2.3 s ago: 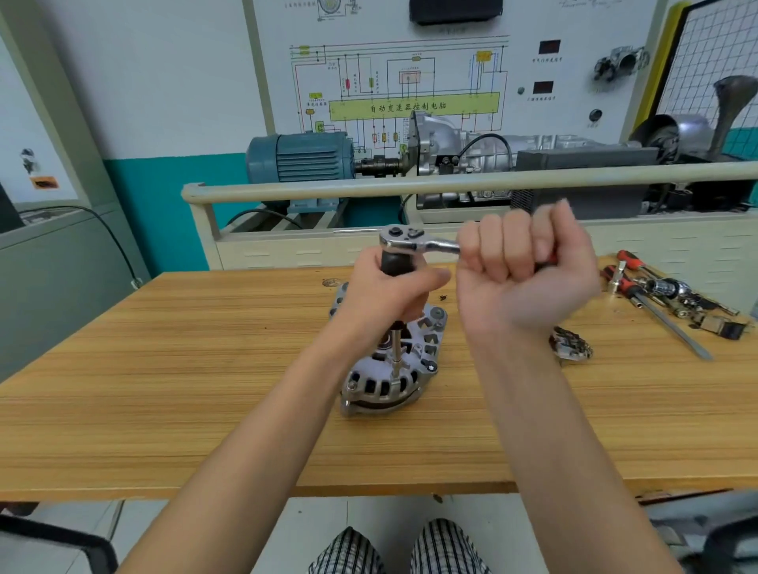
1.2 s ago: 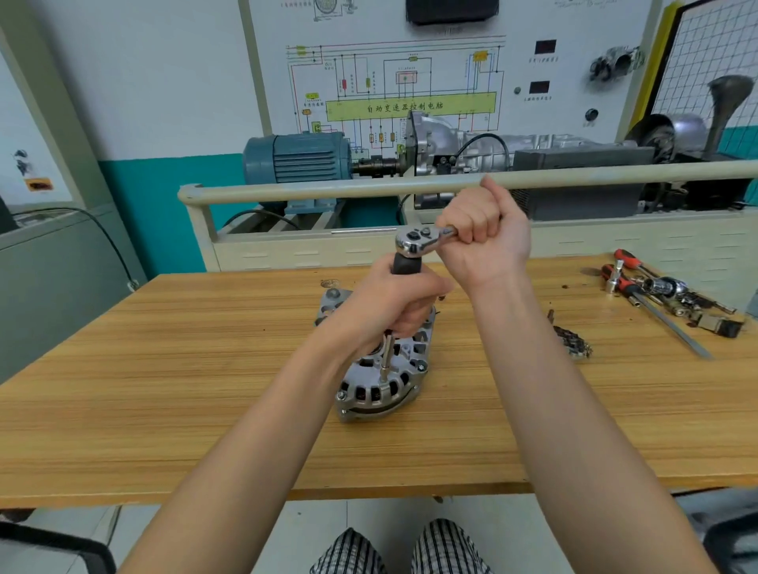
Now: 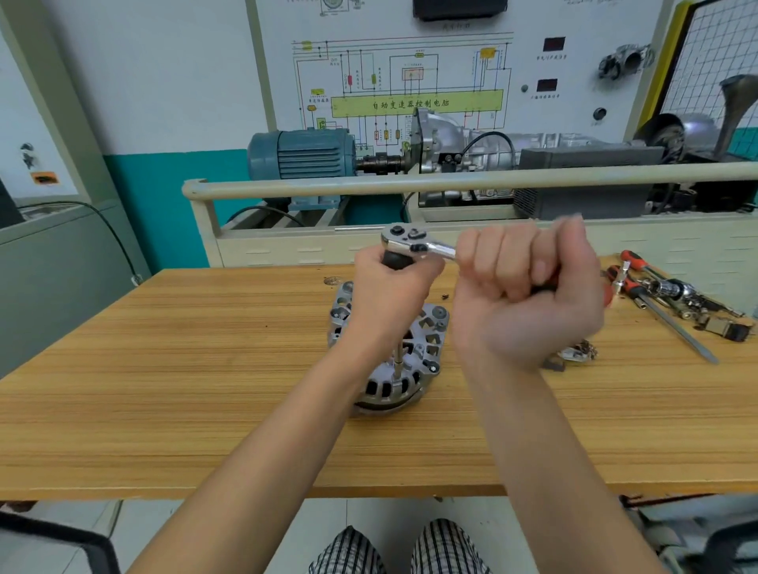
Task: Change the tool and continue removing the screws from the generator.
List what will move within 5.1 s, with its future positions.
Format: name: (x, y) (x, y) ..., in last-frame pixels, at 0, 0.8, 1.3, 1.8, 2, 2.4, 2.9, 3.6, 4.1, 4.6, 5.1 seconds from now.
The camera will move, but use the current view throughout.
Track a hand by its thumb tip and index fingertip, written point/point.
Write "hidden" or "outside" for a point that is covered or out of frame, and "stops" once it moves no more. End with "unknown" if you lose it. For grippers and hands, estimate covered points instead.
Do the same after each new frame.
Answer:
red-handled ratchet wrench with black-grip socket extension: (409, 245) (410, 249) (411, 242) (419, 249) (413, 241) (328, 194) (344, 298) (374, 295) (381, 294) stops
small silver screw: hidden hidden hidden hidden hidden (373, 381) (384, 378) (397, 371) stops
left hand: (429, 272)/(414, 281) (435, 270)/(420, 286) (440, 273)/(415, 290) (468, 308)/(427, 315) (457, 288)/(412, 299) (378, 225)/(340, 252) (374, 320)/(339, 325) (378, 326)/(360, 330) (381, 325)/(363, 325) stops
right hand: (541, 214)/(542, 279) (546, 216)/(554, 285) (521, 197)/(536, 245) (495, 180)/(527, 218) (483, 187)/(508, 222) (399, 317)/(395, 295) (377, 381)/(378, 371) (398, 376)/(396, 371) (404, 374)/(395, 369) stops

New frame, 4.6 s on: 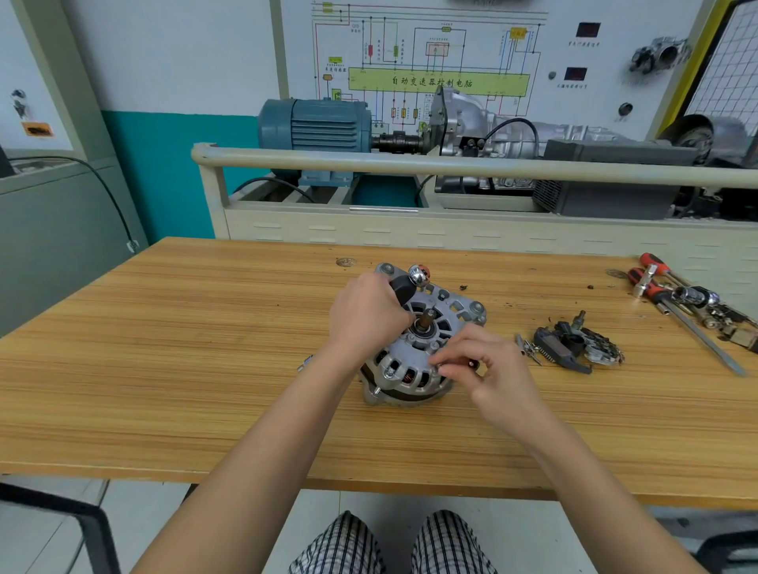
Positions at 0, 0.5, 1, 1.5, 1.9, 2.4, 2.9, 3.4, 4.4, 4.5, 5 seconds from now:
right hand: (438, 369)/(427, 360) (441, 368)/(429, 360) (438, 366)/(428, 364) (441, 365)/(430, 363) (426, 368)/(426, 361) (425, 373)/(429, 363) (423, 377)/(430, 361) (429, 376)/(430, 355) (431, 367)/(428, 365) (439, 366)/(428, 363) (431, 367)/(426, 364)

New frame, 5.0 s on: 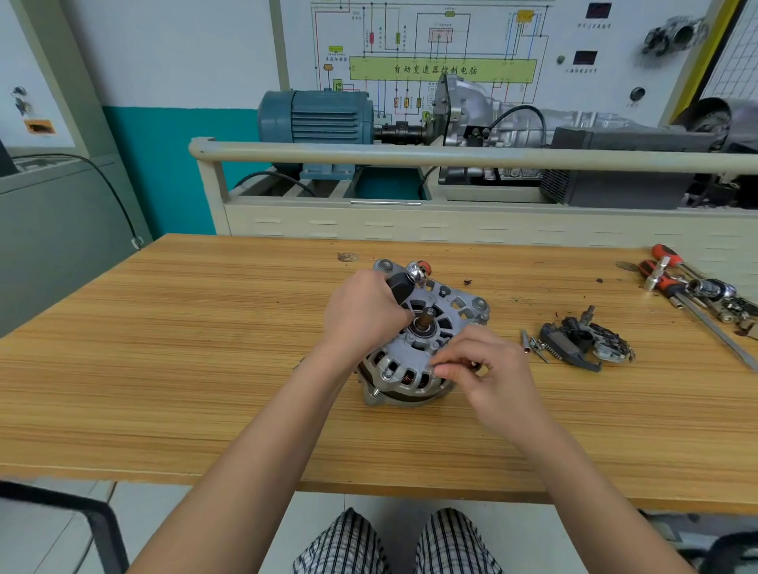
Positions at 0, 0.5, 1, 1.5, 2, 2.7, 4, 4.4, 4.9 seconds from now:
red-handled ratchet wrench with black-grip socket extension: (410, 277) (410, 277) (412, 276) (414, 276) (415, 275) (414, 276) (432, 175) (436, 176) (463, 188)
left hand: (407, 313)/(389, 311) (404, 313)/(390, 311) (412, 312)/(393, 309) (411, 312)/(393, 309) (407, 312)/(394, 309) (412, 311)/(394, 310) (452, 231)/(419, 228) (475, 224)/(439, 229) (497, 228)/(469, 237)
right hand: (432, 367)/(427, 365) (426, 369)/(437, 364) (436, 376)/(438, 357) (446, 360)/(444, 345) (443, 357)/(439, 360) (435, 362)/(436, 359) (432, 371)/(436, 355) (442, 367)/(438, 351) (434, 371)/(440, 356)

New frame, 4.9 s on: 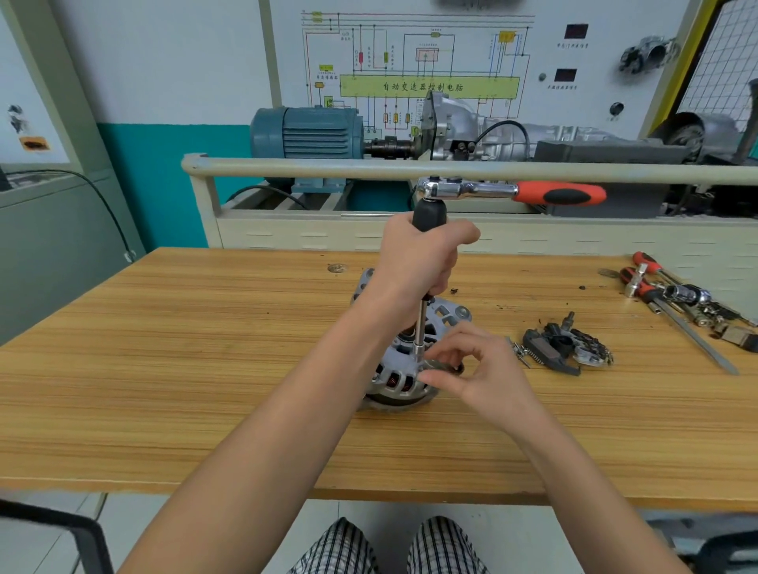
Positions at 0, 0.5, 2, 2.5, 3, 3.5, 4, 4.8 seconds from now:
red-handled ratchet wrench with black-grip socket extension: (435, 201) (450, 207) (419, 268) (472, 245) (449, 256) (486, 256) (502, 229) (479, 231)
silver generator (alternator): (405, 347) (405, 347) (414, 362) (404, 361) (410, 365) (428, 357) (425, 352) (424, 352)
left hand: (468, 239)/(440, 247) (480, 246)/(454, 252) (467, 301)/(427, 319) (486, 290)/(452, 298) (486, 306)/(443, 312) (540, 304)/(491, 313) (499, 264)/(484, 272) (486, 269)/(473, 280)
right hand: (415, 376)/(420, 361) (444, 357)/(446, 332) (633, 229)/(651, 325) (671, 215)/(645, 284) (598, 198)/(616, 274) (575, 156)/(618, 215) (641, 211)/(647, 272) (605, 192)/(624, 254)

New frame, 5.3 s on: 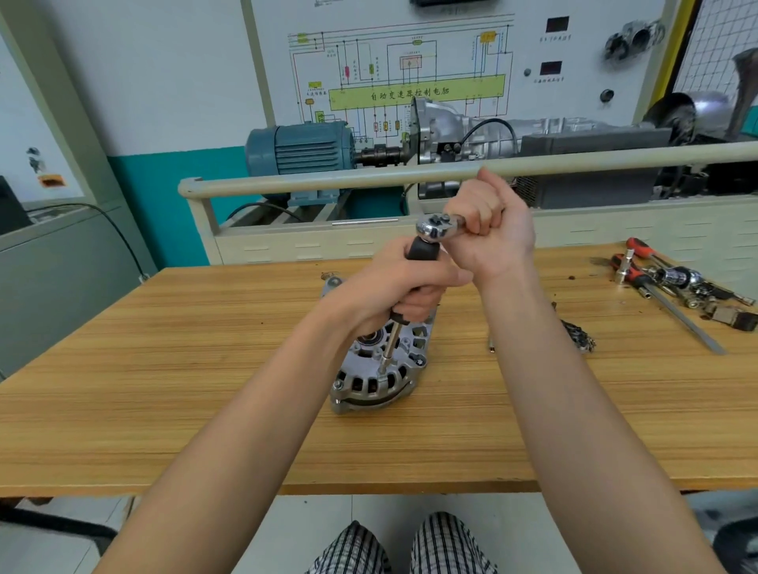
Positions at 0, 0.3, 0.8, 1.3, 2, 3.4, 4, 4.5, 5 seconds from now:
red-handled ratchet wrench with black-grip socket extension: (432, 233) (408, 231) (411, 228) (422, 234) (428, 232) (417, 229) stops
left hand: (466, 282)/(424, 290) (432, 262)/(416, 279) (446, 264)/(407, 269) (457, 296)/(419, 296) (468, 275)/(427, 284) (449, 271)/(412, 276) (437, 265)/(414, 263) (459, 270)/(419, 280) (437, 268)/(415, 270)
right hand: (477, 175)/(509, 213) (530, 195)/(516, 264) (493, 177)/(515, 223) (453, 174)/(488, 204) (476, 169)/(508, 208) (473, 177)/(498, 219) (537, 178)/(540, 235) unknown

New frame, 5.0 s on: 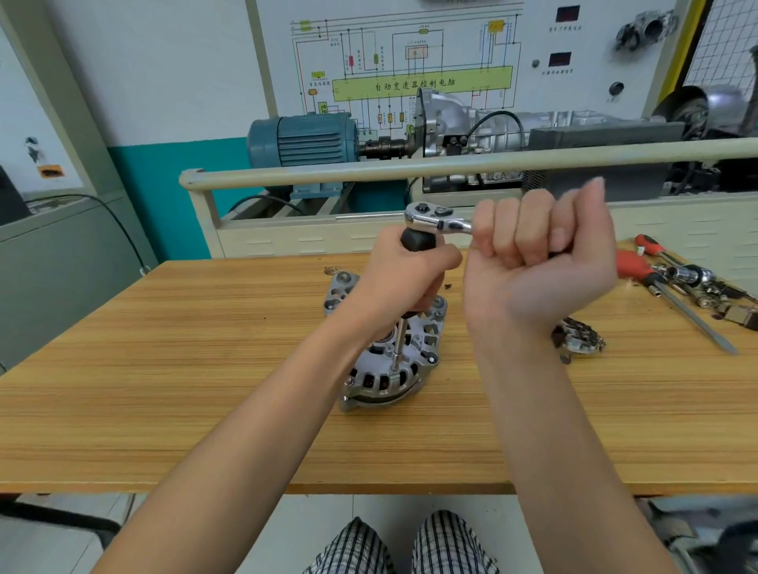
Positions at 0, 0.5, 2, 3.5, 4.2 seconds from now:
red-handled ratchet wrench with black-grip socket extension: (429, 222) (416, 221) (441, 224) (427, 218) (361, 130)
left hand: (449, 265)/(428, 267) (448, 262)/(418, 273) (469, 271)/(444, 273) (464, 264)/(426, 271) (401, 171)/(375, 188)
right hand: (567, 173)/(563, 248) (502, 160)/(524, 208) (485, 169)/(515, 206) (470, 168)/(496, 205) (386, 384)/(383, 361)

